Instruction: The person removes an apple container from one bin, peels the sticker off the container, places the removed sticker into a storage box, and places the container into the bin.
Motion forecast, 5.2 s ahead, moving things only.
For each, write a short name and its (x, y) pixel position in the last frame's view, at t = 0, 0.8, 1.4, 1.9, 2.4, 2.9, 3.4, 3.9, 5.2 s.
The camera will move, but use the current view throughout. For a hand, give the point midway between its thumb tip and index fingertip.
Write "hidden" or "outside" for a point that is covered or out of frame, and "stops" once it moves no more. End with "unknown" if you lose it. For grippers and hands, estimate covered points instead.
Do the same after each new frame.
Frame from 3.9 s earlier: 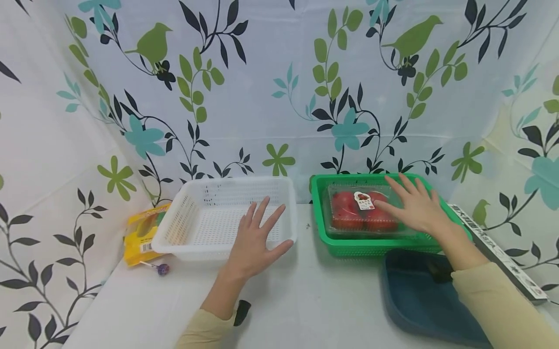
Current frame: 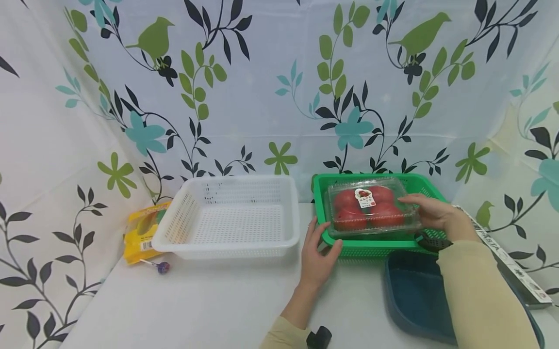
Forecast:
clear plastic container of red fruit: (370, 207) (373, 205) (380, 194) (381, 188) (365, 197) (333, 221) (319, 247) (316, 272) (310, 295)
white printed sticker: (365, 198) (366, 196) (372, 184) (376, 177) (360, 184) (331, 207) (316, 232) (312, 255) (309, 281)
left hand: (331, 230) (330, 231) (330, 229) (324, 225) (293, 213) (267, 222) (253, 238) (251, 259) (253, 282)
right hand: (395, 197) (398, 194) (405, 183) (412, 180) (401, 188) (376, 211) (362, 230) (358, 242) (354, 269)

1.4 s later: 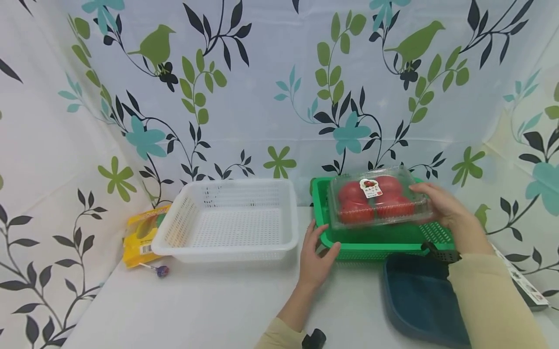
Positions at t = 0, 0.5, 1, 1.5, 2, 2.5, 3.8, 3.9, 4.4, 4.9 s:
clear plastic container of red fruit: (377, 198) (379, 192) (363, 200) (332, 224) (317, 250) (315, 275) (309, 298) stops
white printed sticker: (370, 187) (374, 181) (358, 187) (329, 211) (315, 235) (311, 258) (308, 284) stops
left hand: (328, 232) (322, 228) (292, 216) (266, 225) (252, 241) (250, 263) (252, 285) stops
right hand: (402, 187) (409, 183) (398, 191) (374, 214) (360, 233) (356, 245) (353, 272) (352, 273) (346, 275) (344, 276)

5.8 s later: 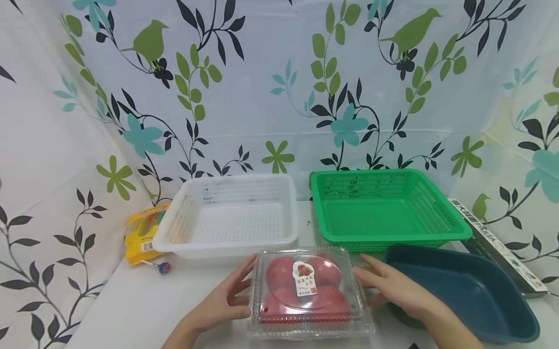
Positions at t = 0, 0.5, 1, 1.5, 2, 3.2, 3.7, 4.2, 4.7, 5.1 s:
left hand: (253, 277) (256, 271) (272, 275) stops
right hand: (353, 261) (348, 243) (313, 242) (300, 250) (292, 262) (294, 266) (297, 267) (296, 269) (296, 267) (298, 265)

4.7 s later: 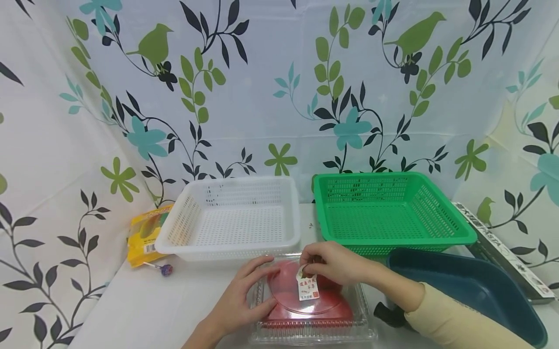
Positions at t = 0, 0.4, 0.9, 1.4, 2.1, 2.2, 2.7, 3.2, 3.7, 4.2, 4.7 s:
white printed sticker: (307, 284) (308, 284) (310, 281) (318, 271) (357, 258) (363, 258) (399, 262) (410, 273) (414, 285) stops
right hand: (299, 270) (302, 269) (304, 266) (314, 257) (354, 249) (360, 248) (395, 254) (406, 264) (408, 275) (410, 274) (406, 258)

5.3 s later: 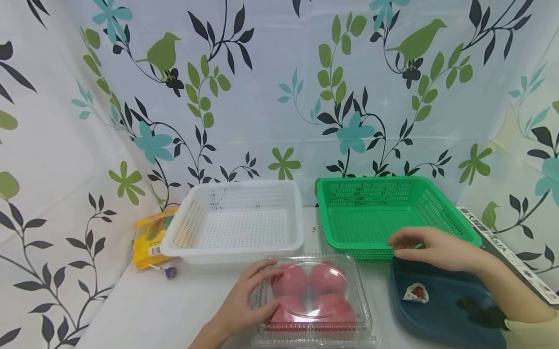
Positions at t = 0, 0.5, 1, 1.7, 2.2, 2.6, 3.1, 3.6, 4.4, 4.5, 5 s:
clear plastic container of red fruit: (312, 298) (312, 298) (312, 298) (312, 298) (312, 298) (313, 298) (312, 297) (313, 297) (313, 296) (313, 295) (310, 286)
left hand: (277, 285) (277, 286) (271, 283) (259, 277) (258, 281) (258, 286) (259, 285) (258, 284) (255, 283) (255, 283) (250, 274)
right hand: (387, 247) (360, 255) (350, 265) (352, 260) (349, 270) (346, 279) (346, 281) (348, 280) (357, 280) (357, 279) (359, 270)

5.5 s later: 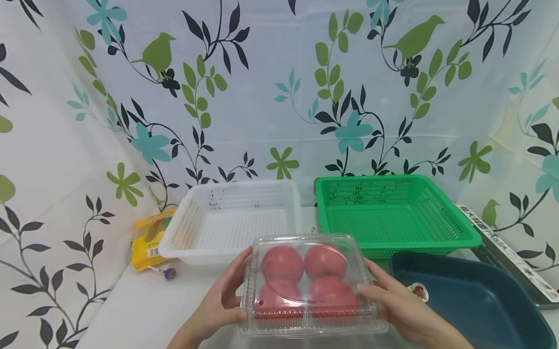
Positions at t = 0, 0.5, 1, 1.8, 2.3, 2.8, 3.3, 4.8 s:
clear plastic container of red fruit: (307, 282) (305, 268) (299, 244) (278, 207) (260, 199) (247, 189) (239, 189) (234, 213)
left hand: (247, 273) (241, 267) (230, 261) (200, 257) (187, 252) stops
right hand: (355, 265) (355, 252) (346, 229) (316, 194) (293, 185) (280, 176) (268, 174) (252, 197)

